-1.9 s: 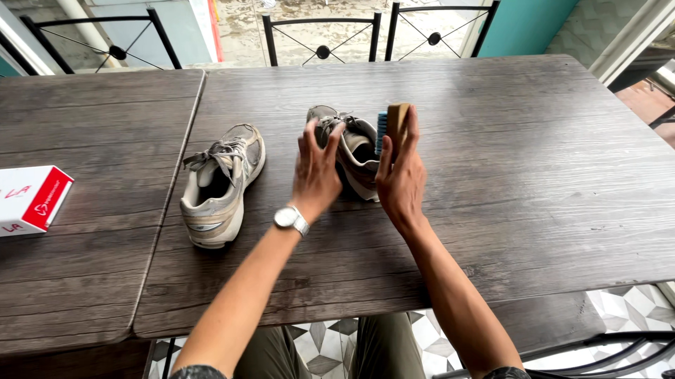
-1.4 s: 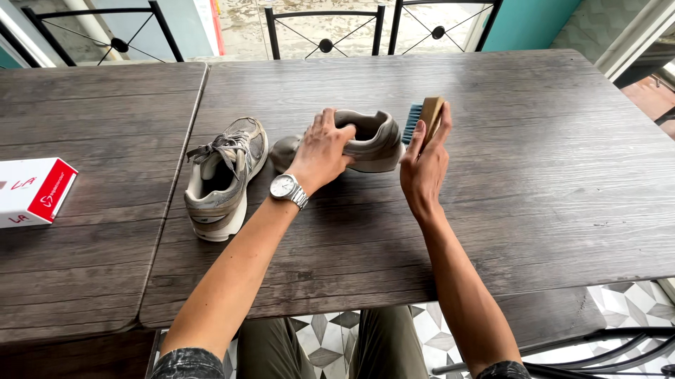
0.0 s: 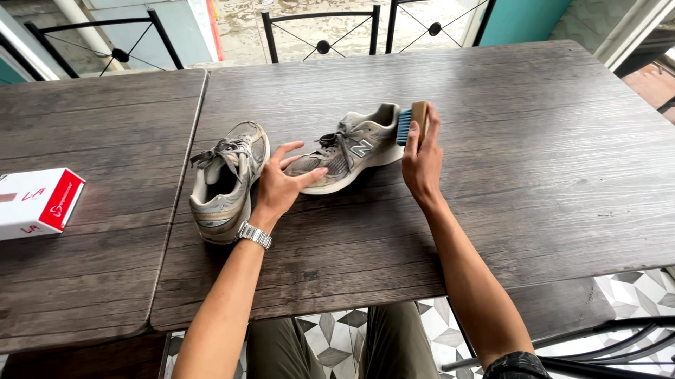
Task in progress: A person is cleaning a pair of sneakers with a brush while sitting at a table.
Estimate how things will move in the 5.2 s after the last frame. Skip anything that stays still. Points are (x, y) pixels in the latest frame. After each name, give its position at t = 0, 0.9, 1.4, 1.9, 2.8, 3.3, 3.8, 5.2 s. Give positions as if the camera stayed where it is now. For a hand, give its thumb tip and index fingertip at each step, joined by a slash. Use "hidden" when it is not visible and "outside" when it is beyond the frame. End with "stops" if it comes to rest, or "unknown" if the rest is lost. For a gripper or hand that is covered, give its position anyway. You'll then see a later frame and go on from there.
grey New Balance sneaker: (346, 154) (343, 139) stops
wooden brush with blue bristles: (413, 124) (405, 122) (391, 124) (361, 128) (375, 127) (365, 131) (367, 131) (402, 118)
left hand: (327, 175)/(304, 141) (303, 133)/(289, 146) (317, 147)/(285, 132) (313, 155)/(291, 137) (320, 162)/(299, 136) (317, 162)/(300, 141) (316, 162)/(301, 142) (311, 153)/(288, 146)
right hand: (412, 123)/(426, 102) (399, 125)/(417, 95) (383, 135)/(398, 102) (352, 146)/(355, 110) (365, 142)/(372, 106) (360, 149)/(362, 112) (358, 148)/(363, 110) (398, 130)/(411, 95)

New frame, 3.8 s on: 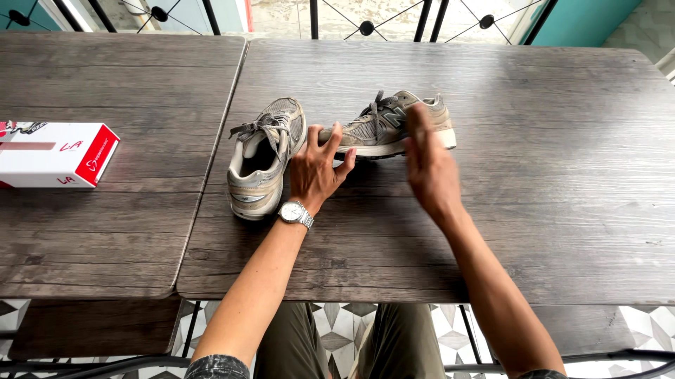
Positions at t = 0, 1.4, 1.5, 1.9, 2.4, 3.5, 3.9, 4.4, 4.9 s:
wooden brush with blue bristles: (415, 124) (454, 115) (440, 117) (422, 113) (384, 128) (397, 123) (414, 123) (416, 124) (430, 122)
left hand: (355, 150)/(341, 127) (350, 140)/(326, 130) (350, 141)/(327, 130) (345, 144)/(323, 130) (343, 141)/(322, 130) (345, 137)/(326, 136) (345, 138)/(326, 135) (346, 138)/(326, 134) (337, 136)/(325, 131)
right hand: (402, 141)/(415, 101) (446, 126)/(468, 92) (425, 132)/(448, 92) (415, 132)/(427, 93) (376, 158)/(378, 114) (392, 143)/(408, 104) (402, 139)/(422, 101) (403, 142)/(419, 104) (418, 134)/(440, 97)

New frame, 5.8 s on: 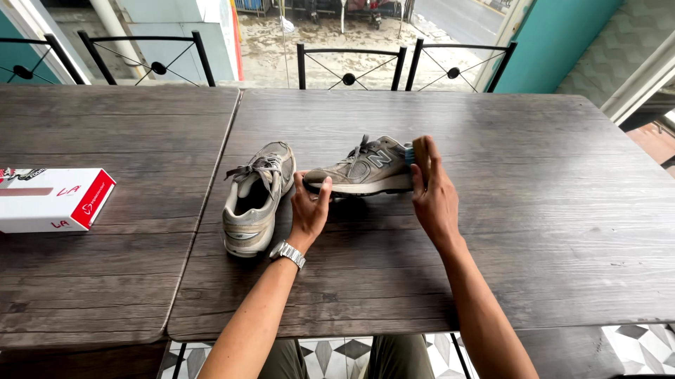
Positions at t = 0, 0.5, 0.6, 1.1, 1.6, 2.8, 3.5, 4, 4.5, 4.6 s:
wooden brush with blue bristles: (419, 156) (407, 144) (360, 166) (355, 171) (358, 169) (401, 153) (364, 170) (396, 157) (396, 157) (376, 163)
right hand: (413, 169)/(429, 137) (399, 154)/(411, 123) (358, 180)/(363, 144) (348, 189)/(346, 156) (354, 190)/(350, 153) (391, 171)/(407, 137) (361, 196)/(370, 153) (385, 171)/(401, 136) (387, 171)/(403, 137) (371, 182)/(381, 144)

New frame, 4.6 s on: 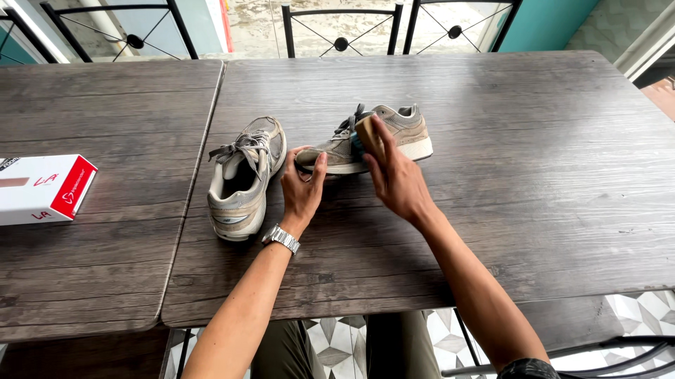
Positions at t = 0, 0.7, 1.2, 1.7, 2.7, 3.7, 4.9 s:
wooden brush with blue bristles: (368, 137) (417, 119) (429, 119) (427, 118) (402, 121) (401, 121) (327, 152)
right hand: (364, 158)/(373, 116) (412, 132)/(431, 100) (422, 133)/(446, 99) (420, 133)/(442, 95) (395, 139)/(407, 101) (399, 139)/(411, 102) (327, 173)/(324, 135)

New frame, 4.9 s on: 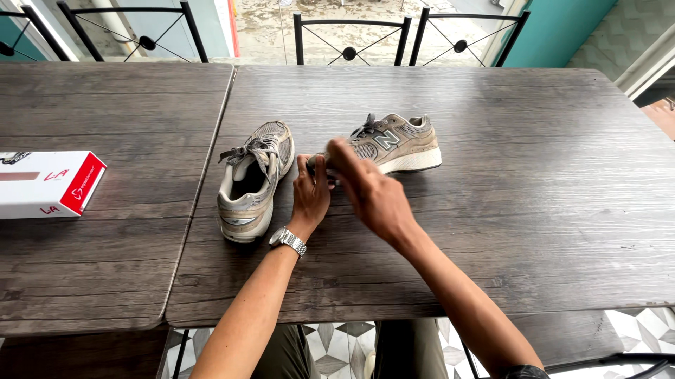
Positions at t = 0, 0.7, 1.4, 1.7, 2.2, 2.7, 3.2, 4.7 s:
wooden brush with blue bristles: (337, 158) (418, 134) (373, 147) (433, 130) (426, 130) (417, 132) (399, 134) (395, 135)
left hand: (323, 155)/(324, 165) (343, 158)/(323, 162) (337, 153)/(322, 162) stops
right hand: (337, 179)/(336, 141) (409, 148)/(432, 117) (372, 170)/(383, 130) (426, 142)/(451, 110) (419, 144)/(441, 110) (410, 148)/(430, 114) (395, 156)/(410, 121) (392, 157)/(405, 119)

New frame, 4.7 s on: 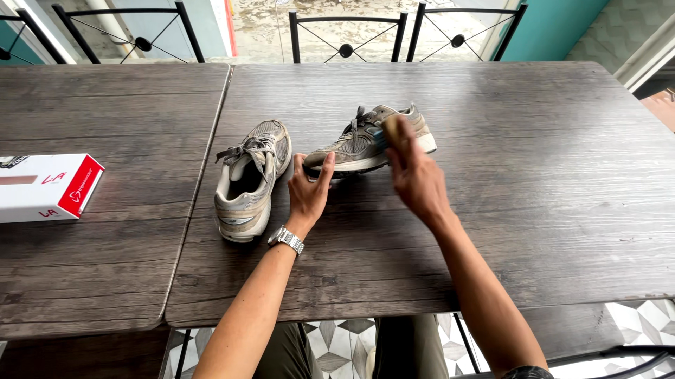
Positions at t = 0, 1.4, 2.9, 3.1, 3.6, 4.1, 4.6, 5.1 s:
wooden brush with blue bristles: (390, 133) (369, 147) (369, 146) (421, 128) (415, 128) (411, 129) (408, 129) (404, 130)
right hand: (388, 155)/(400, 116) (366, 167)/(373, 128) (367, 166)/(375, 128) (416, 142)/(437, 110) (408, 143)/(428, 110) (406, 146)/(423, 113) (404, 146)/(420, 112) (397, 144)/(414, 109)

